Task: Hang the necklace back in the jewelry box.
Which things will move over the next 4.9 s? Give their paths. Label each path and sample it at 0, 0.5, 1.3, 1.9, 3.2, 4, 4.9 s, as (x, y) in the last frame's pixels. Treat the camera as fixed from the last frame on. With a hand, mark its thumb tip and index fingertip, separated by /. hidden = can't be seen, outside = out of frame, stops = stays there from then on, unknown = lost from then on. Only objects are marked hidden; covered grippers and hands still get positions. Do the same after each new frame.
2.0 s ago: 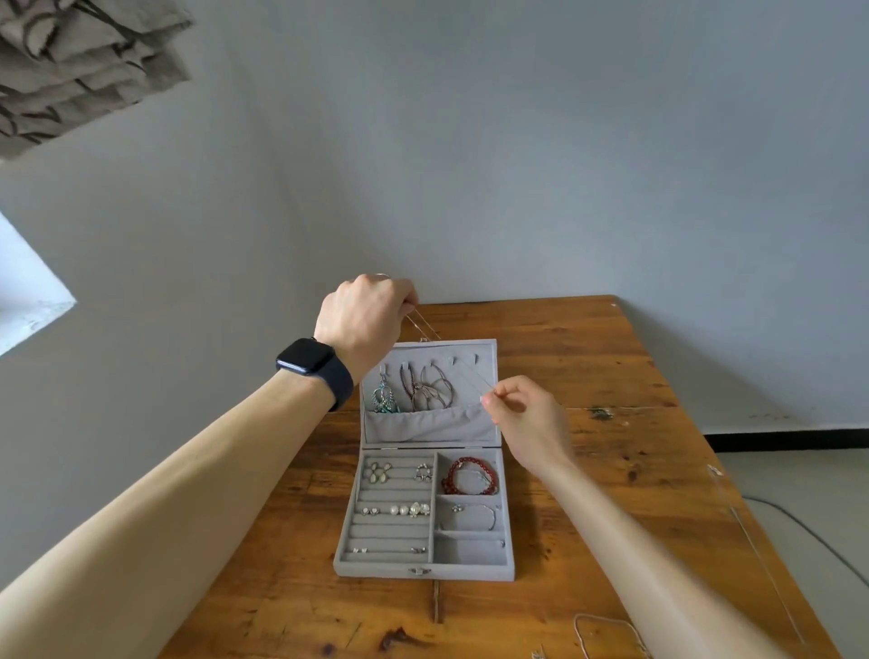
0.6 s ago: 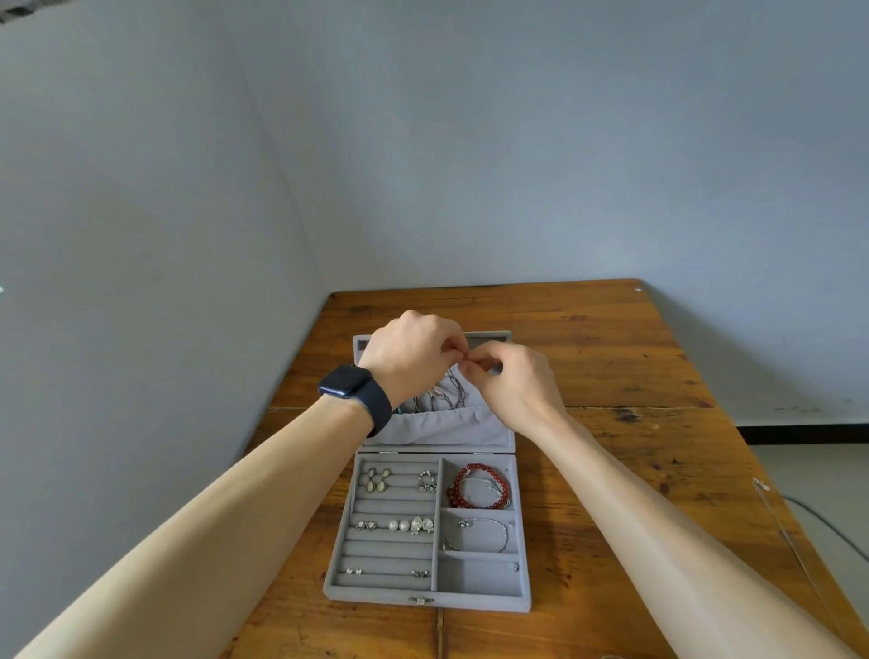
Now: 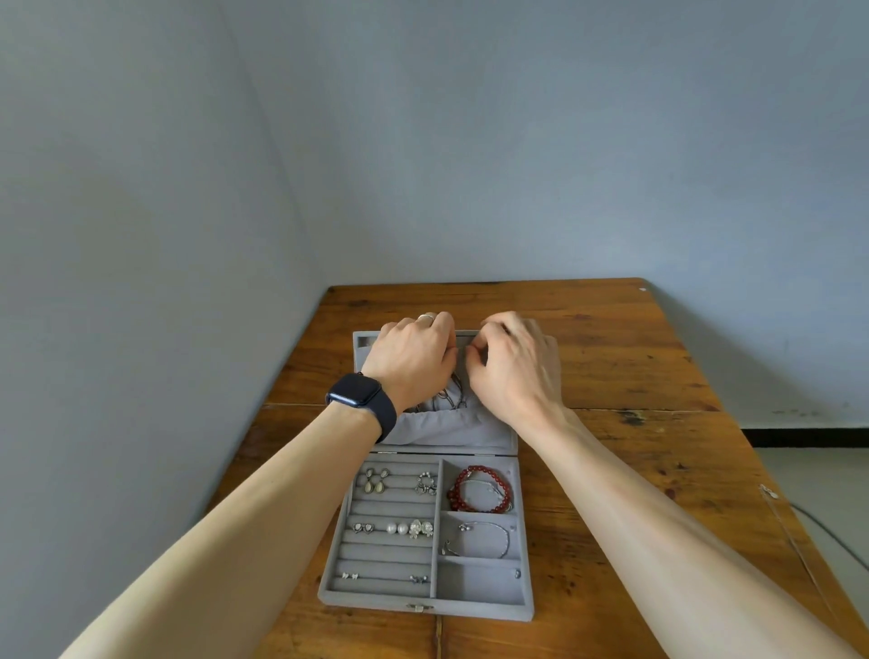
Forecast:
silver pendant necklace: (801, 557) (801, 557) (801, 557) (801, 557) (801, 557) outside outside
left hand: (451, 339)/(445, 340) (455, 366)/(447, 353) (455, 352)/(453, 317) (449, 354)/(456, 315) outside outside outside
right hand: (475, 346)/(482, 345) (480, 378)/(485, 376) (494, 427)/(470, 408) (505, 425)/(480, 392) outside outside outside

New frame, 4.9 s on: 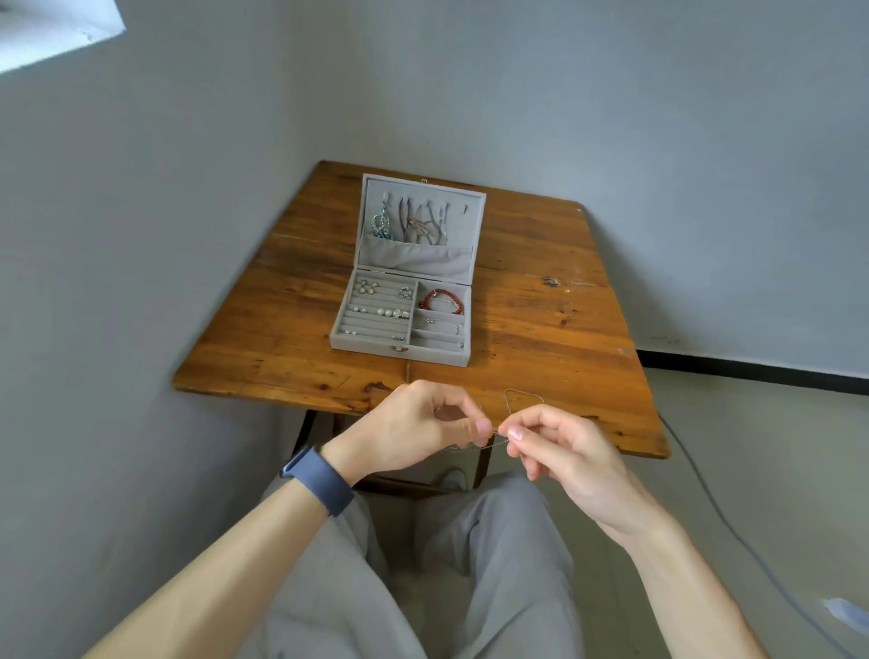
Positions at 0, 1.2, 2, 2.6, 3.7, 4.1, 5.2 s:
silver pendant necklace: (494, 439) (486, 445) (505, 438) (571, 356) (558, 283) (562, 282) (555, 280)
left hand: (490, 421)/(487, 435) (404, 425)/(408, 440) (425, 427)/(427, 437) (503, 330)/(499, 332) (500, 269)/(504, 265) (492, 274)/(499, 268) (472, 352)/(476, 337)
right hand: (509, 427)/(499, 436) (585, 452)/(577, 441) (603, 447)/(604, 433) (655, 375)/(652, 368) (614, 289)/(611, 289) (612, 289)/(610, 289) (575, 394)/(574, 374)

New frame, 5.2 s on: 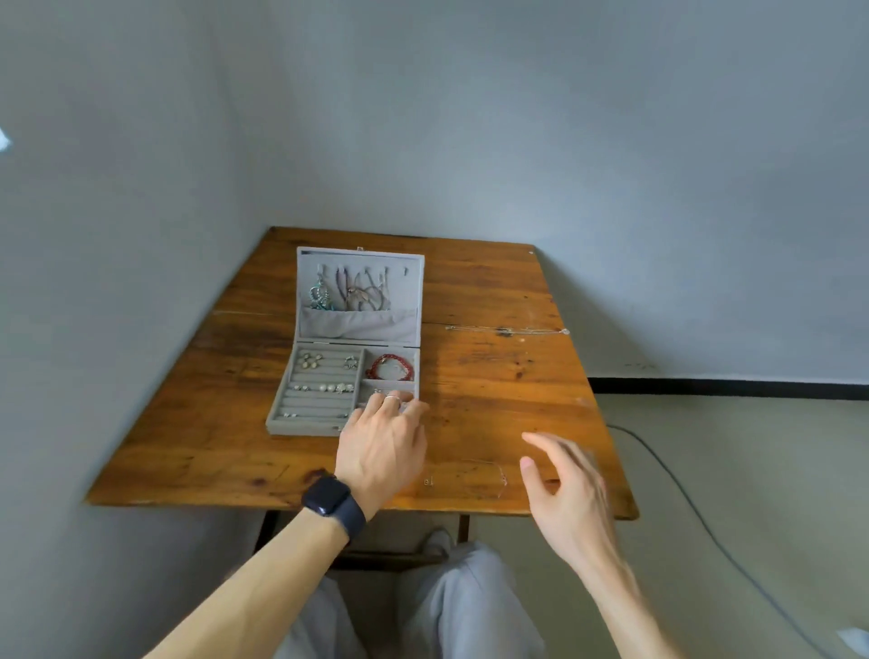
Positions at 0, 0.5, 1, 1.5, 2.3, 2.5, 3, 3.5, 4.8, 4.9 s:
small silver earring: (426, 482) (426, 482) hidden hidden (460, 462) (470, 444) (521, 367) (552, 347) (523, 339) (523, 339)
small silver earring: (432, 482) (432, 482) (431, 482) (464, 494) (526, 514) (540, 482) (570, 389) (569, 347) (559, 344) (559, 344)
left hand: (417, 425)/(422, 406) (387, 496)/(391, 459) (385, 494)/(389, 461) (412, 492)/(413, 472) (463, 461)/(462, 461) (475, 439)/(472, 440) (517, 367)/(515, 365) (550, 338)/(550, 340) (486, 425)/(495, 400) (465, 453)/(474, 424)
right hand: (527, 462)/(525, 439) (456, 525)/(456, 504) (439, 488)/(439, 484) (473, 507)/(468, 503) (536, 517)/(537, 511) (549, 488)/(546, 475) (577, 391)/(575, 384) (571, 347)/(567, 346) (530, 460)/(529, 443) (515, 480)/(515, 462)

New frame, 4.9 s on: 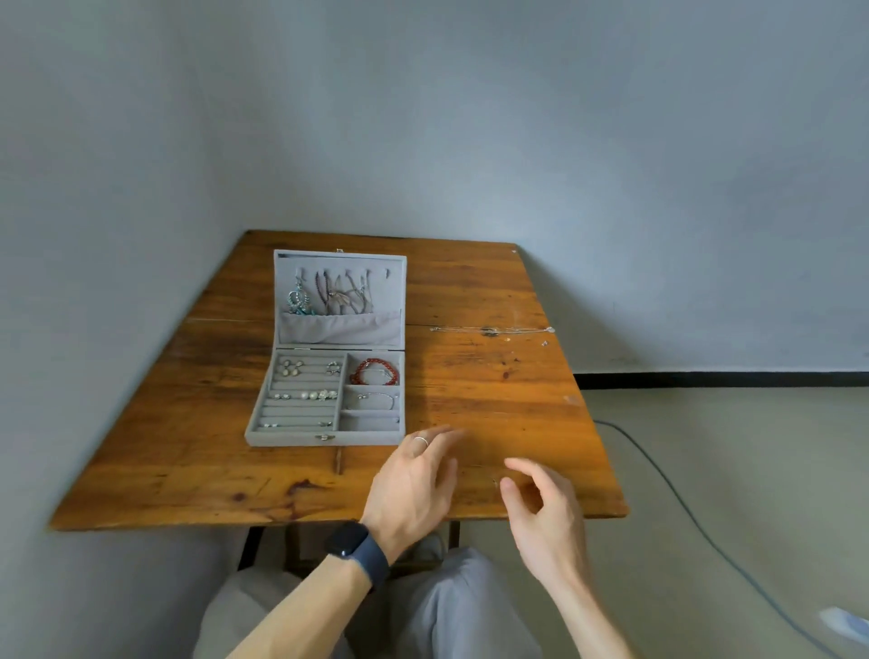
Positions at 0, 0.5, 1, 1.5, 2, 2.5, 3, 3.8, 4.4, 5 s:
silver chain bracelet: (474, 479) (474, 479) (481, 488) (564, 463) (552, 366) (537, 365) stops
left hand: (453, 458)/(461, 428) (430, 500)/(431, 459) (433, 501)/(432, 456) (470, 469)/(467, 441) (494, 383)/(487, 375) (506, 373)/(500, 352) (519, 378)/(531, 353) (518, 379)/(522, 350) (497, 475)/(490, 431) (363, 475)/(371, 441)
right hand: (505, 483)/(504, 465) (495, 512)/(491, 477) (514, 523)/(510, 501) (552, 439)/(552, 447) (547, 341)/(546, 352) (556, 352)/(551, 356) (558, 351)/(556, 353) (559, 359)/(559, 356) (513, 471)/(514, 451) (444, 458)/(447, 425)

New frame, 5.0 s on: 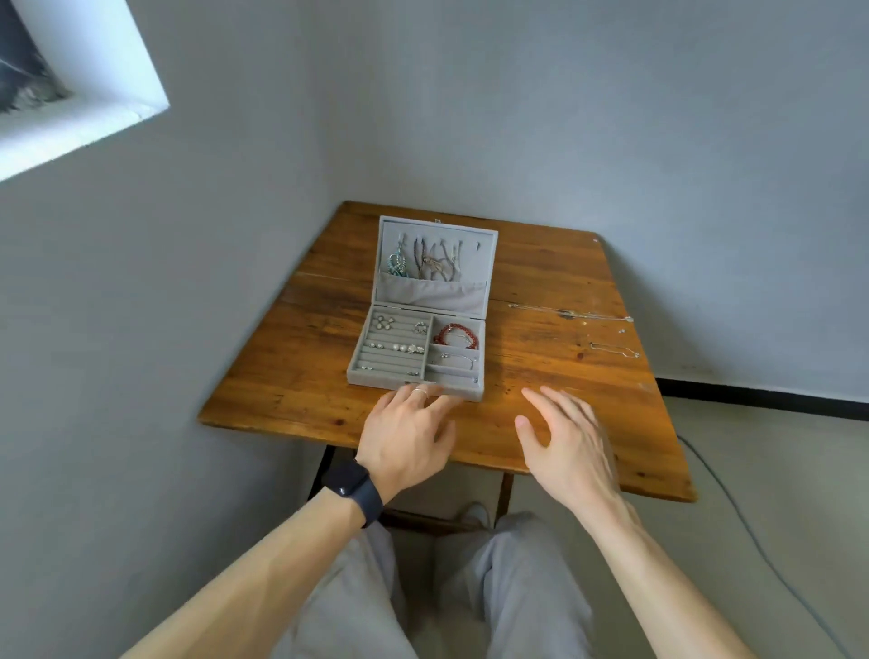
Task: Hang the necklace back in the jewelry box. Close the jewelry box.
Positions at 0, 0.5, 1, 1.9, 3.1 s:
gray jewelry box: (426, 312) (426, 312) (431, 316) (427, 349) (428, 349)
left hand: (450, 419)/(457, 393) (385, 264)/(376, 244) (390, 244)/(385, 207) (337, 375)/(373, 335) (390, 361)/(391, 333)
right hand: (523, 417)/(527, 389) (467, 278)/(472, 258) (486, 237)/(498, 227) (489, 376)/(493, 373) (419, 378)/(490, 372)

